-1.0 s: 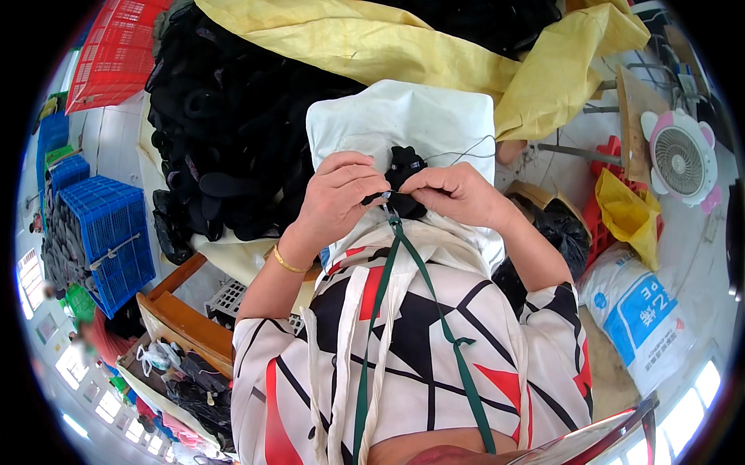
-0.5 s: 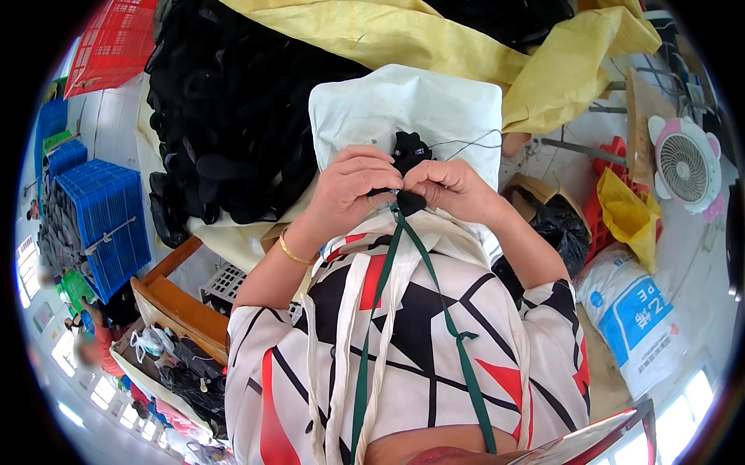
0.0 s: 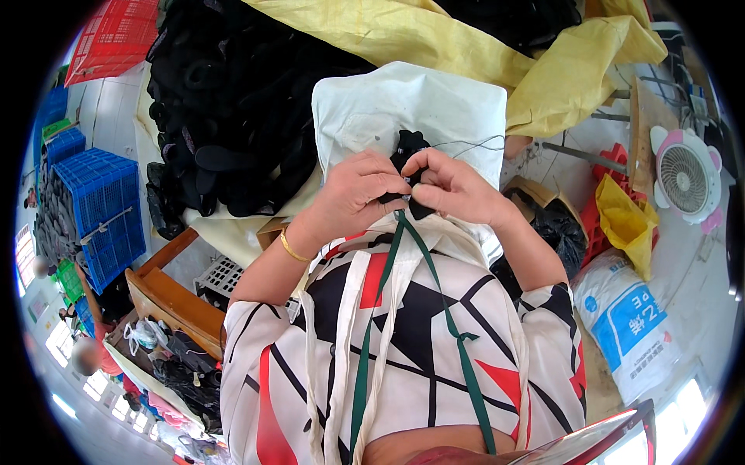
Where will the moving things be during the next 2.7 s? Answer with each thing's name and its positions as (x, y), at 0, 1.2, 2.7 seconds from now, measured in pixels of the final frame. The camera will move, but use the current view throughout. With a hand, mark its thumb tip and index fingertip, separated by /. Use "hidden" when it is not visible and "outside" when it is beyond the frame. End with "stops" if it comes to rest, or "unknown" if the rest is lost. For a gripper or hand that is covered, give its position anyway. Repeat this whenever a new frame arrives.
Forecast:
small black fabric ornament: (393, 195) (366, 142) (445, 121)
needle with black thread: (471, 145) (491, 153) hidden
left hand: (402, 204)/(405, 189) (359, 155)/(359, 146) (242, 139)/(230, 148)
right hand: (414, 192)/(410, 180) (645, 194)/(644, 204) (466, 119)/(464, 124)

